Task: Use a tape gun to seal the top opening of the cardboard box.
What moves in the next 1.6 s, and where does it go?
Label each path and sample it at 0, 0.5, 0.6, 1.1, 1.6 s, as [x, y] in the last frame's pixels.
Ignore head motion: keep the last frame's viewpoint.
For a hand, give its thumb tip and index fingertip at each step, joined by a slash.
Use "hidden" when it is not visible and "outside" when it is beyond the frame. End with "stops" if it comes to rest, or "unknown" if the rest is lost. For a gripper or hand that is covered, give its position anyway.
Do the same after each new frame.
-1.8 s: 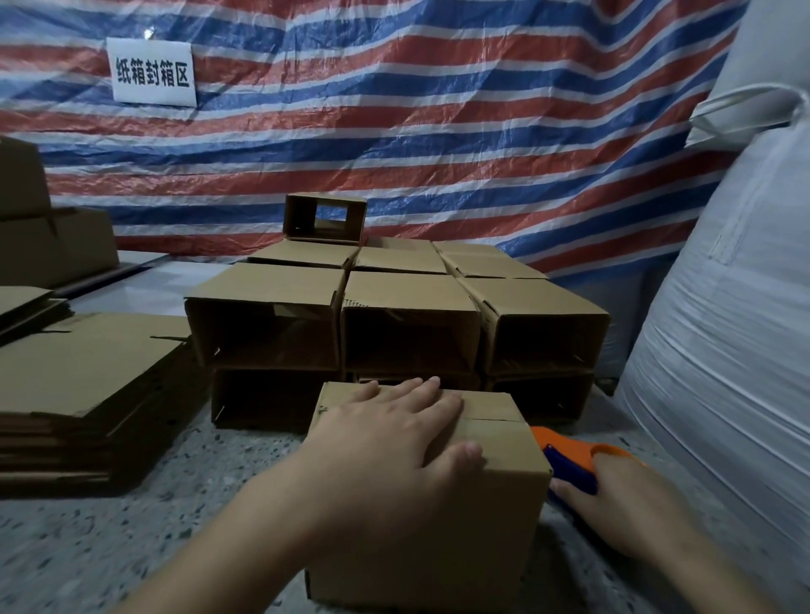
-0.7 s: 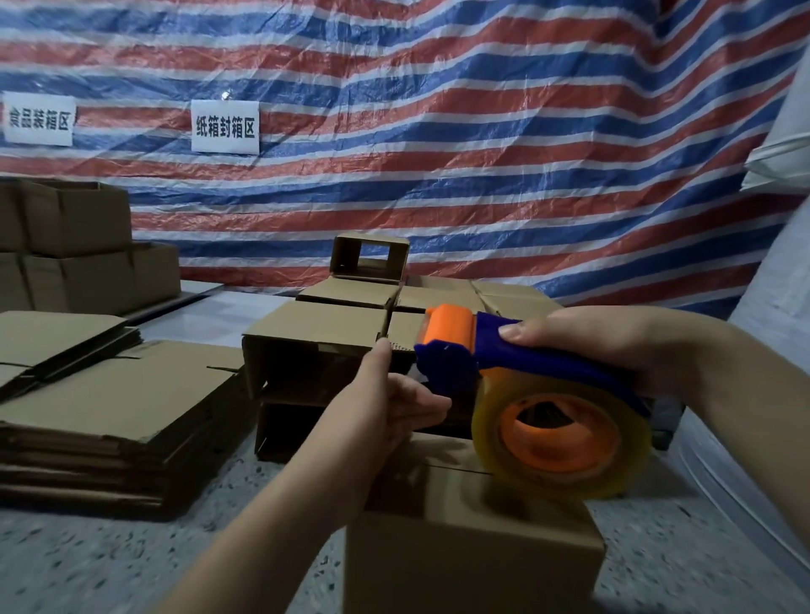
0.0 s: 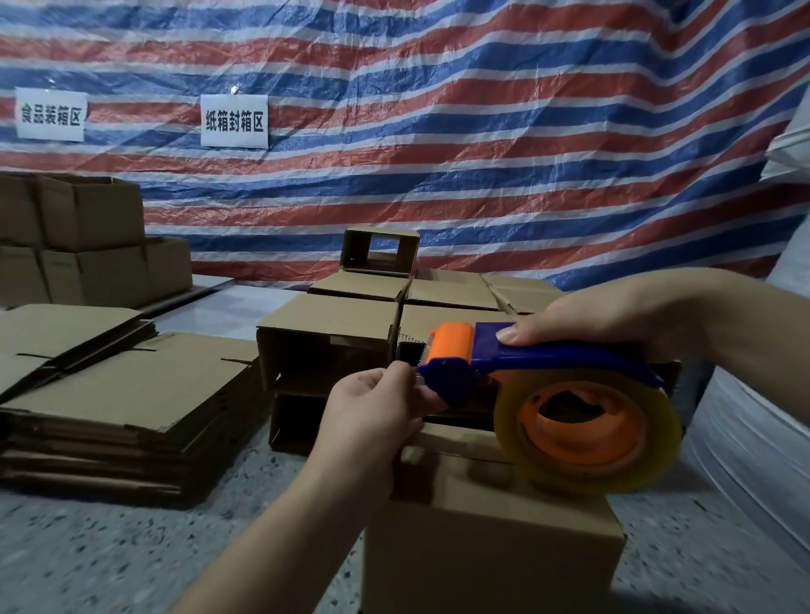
blue and orange tape gun: [557, 399] [585, 408] [580, 410] [546, 410] [541, 411]
left hand: [411, 375]/[443, 392] [379, 362]/[406, 399] [392, 370]/[381, 423] [364, 418]/[352, 460] [381, 440]/[390, 475]
right hand: [505, 350]/[516, 381] [514, 359]/[532, 387] [507, 364]/[531, 391] [459, 386]/[503, 396] [449, 388]/[494, 398]

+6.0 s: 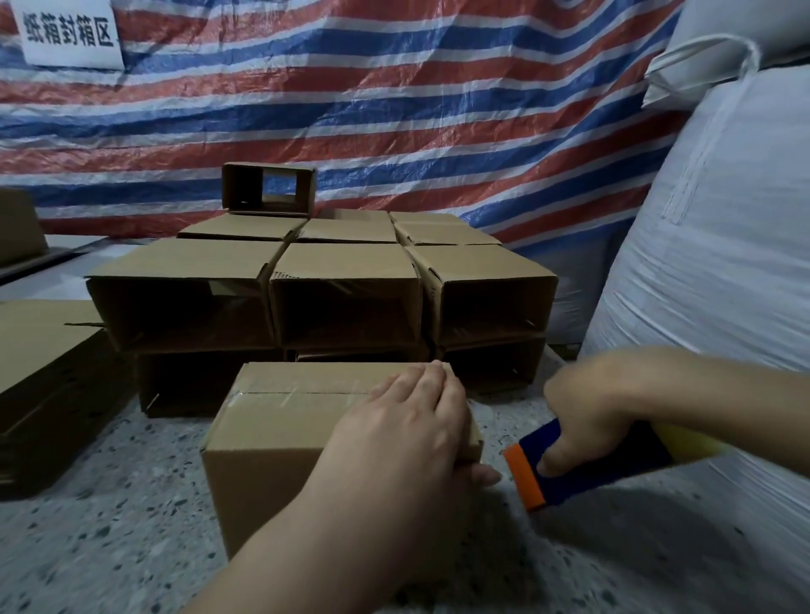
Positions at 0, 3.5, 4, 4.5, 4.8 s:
small brown cardboard box: [339, 468] hidden [333, 77] [259, 147] [249, 186]
blue and orange tape gun: [607, 453] [525, 448] stops

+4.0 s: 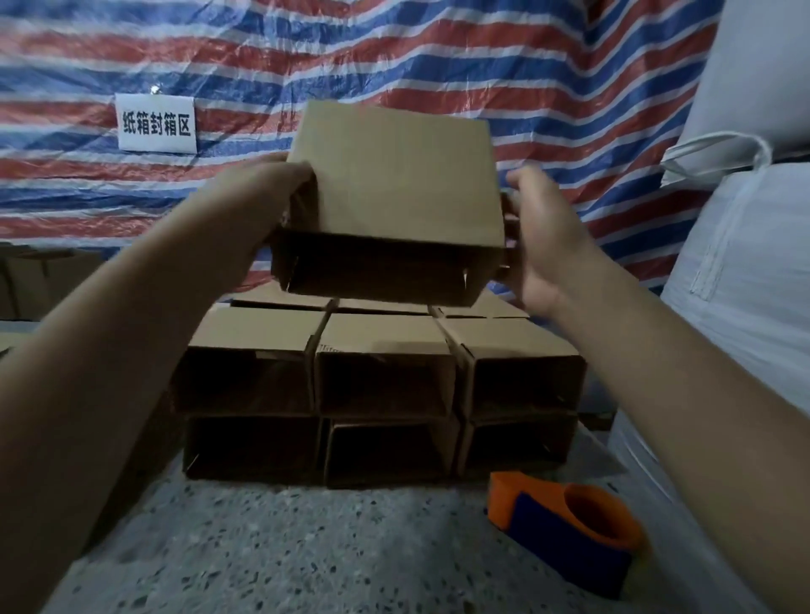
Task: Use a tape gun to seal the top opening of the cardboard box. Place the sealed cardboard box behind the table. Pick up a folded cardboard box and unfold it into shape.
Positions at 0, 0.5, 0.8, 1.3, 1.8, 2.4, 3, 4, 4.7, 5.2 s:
small brown cardboard box: [392, 203] [313, 233] [299, 262] [291, 269] stops
small brown cardboard box: [67, 408] [67, 408] [67, 408] [67, 408] [67, 408] [67, 408] [13, 353] [350, 270] [379, 504] [389, 499]
right hand: [500, 169]/[463, 198] [362, 209]/[350, 224] [341, 241]/[332, 256] [332, 252]/[330, 251] [355, 204]/[360, 215] [348, 217]/[338, 247] [336, 246]/[327, 272] [499, 102]/[475, 146] [476, 381]/[462, 421] [496, 383]/[453, 405]

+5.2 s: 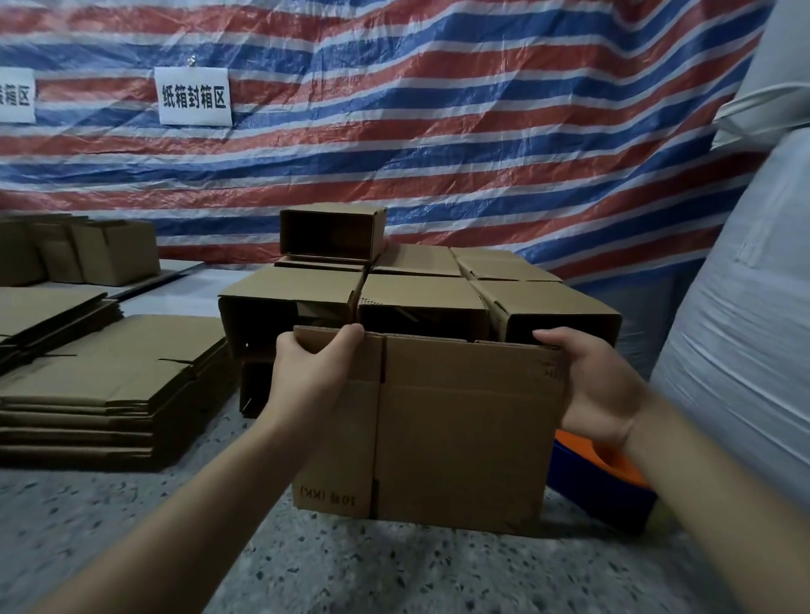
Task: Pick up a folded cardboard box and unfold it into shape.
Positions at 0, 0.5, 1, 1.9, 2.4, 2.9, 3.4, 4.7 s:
small brown cardboard box: [428, 430] [444, 434] [444, 451] [451, 452] [450, 452] [450, 455] [448, 456] [451, 475]
left hand: [354, 319]/[325, 328] [362, 323]/[355, 327] [362, 349]/[391, 346] [398, 384]/[376, 333] [386, 387]/[396, 391] [369, 403]/[399, 389] [382, 384]/[398, 383] [473, 388]/[471, 342]
right hand: [530, 328]/[488, 350] [529, 333]/[511, 359] [574, 352]/[520, 353] [560, 380]/[524, 408] [557, 381]/[509, 398] [518, 391]/[524, 363] [534, 396]/[502, 383] [516, 399]/[511, 373]

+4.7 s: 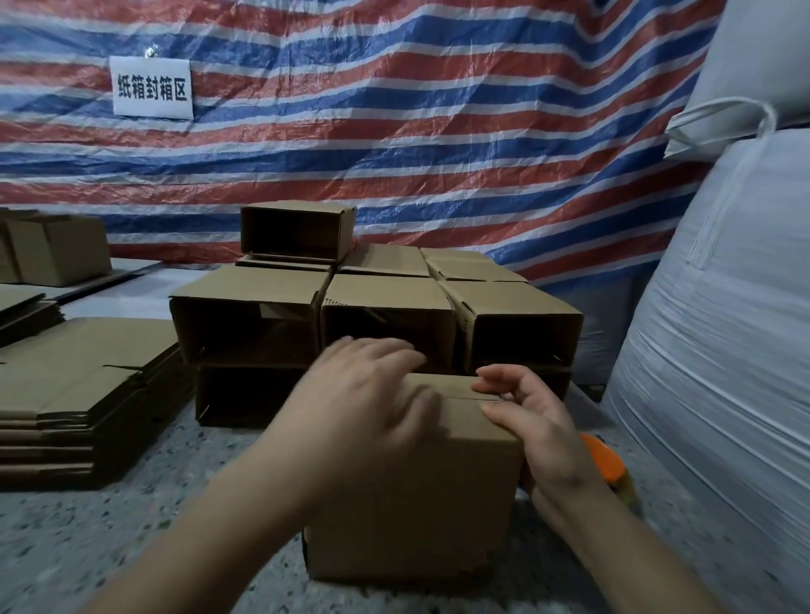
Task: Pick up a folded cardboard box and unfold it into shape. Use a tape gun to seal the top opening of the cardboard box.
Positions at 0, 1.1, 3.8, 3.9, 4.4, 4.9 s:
blue and orange tape gun: [605, 466] [570, 415] [489, 334] [477, 336] [461, 342] [461, 343]
small brown cardboard box: [415, 479] [413, 473] [408, 459] stops
left hand: [436, 391]/[435, 343] [457, 398]/[453, 389] [283, 311]/[291, 345] [283, 336]/[289, 372] [287, 378]/[276, 420] [307, 388]/[330, 429]
right hand: [481, 400]/[475, 374] [553, 394]/[573, 434] [424, 308]/[446, 318] [433, 295]/[456, 319] [404, 308]/[443, 327] [407, 311]/[441, 330]

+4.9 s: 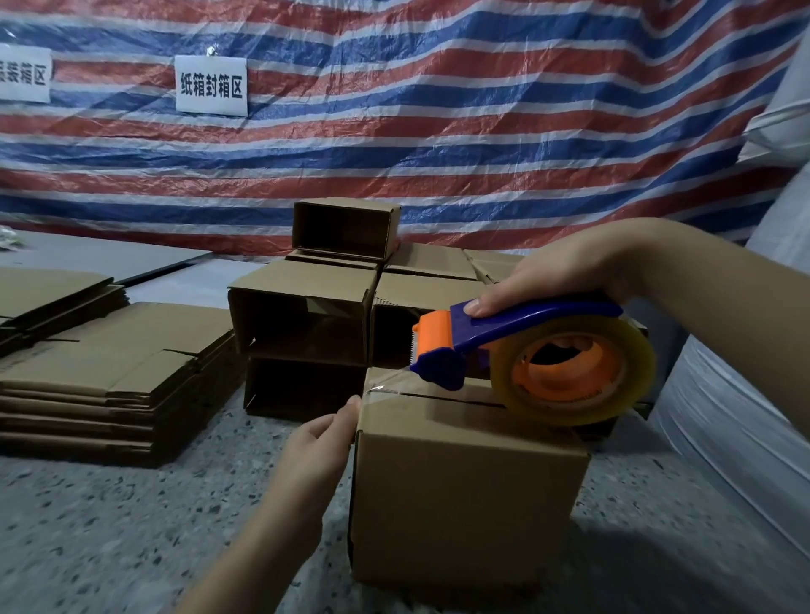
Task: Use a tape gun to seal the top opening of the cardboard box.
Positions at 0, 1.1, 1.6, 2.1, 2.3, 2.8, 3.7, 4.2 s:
blue and orange tape gun: [538, 354] [616, 355] [613, 381] [687, 379] [680, 393] [697, 396] [761, 414] [622, 473]
left hand: [359, 387]/[377, 431] [390, 374]/[366, 402] [466, 382]/[457, 358] [495, 447]/[474, 369] [513, 451]/[470, 387] [567, 463]/[526, 380] [594, 470]/[567, 390] [593, 465]/[570, 389]
right hand: [473, 316]/[500, 337] [535, 332]/[572, 342] [538, 354]/[577, 369] [602, 355]/[646, 364] [598, 366]/[640, 377] [621, 361]/[663, 382] [678, 384]/[720, 405] [585, 479]/[639, 491]

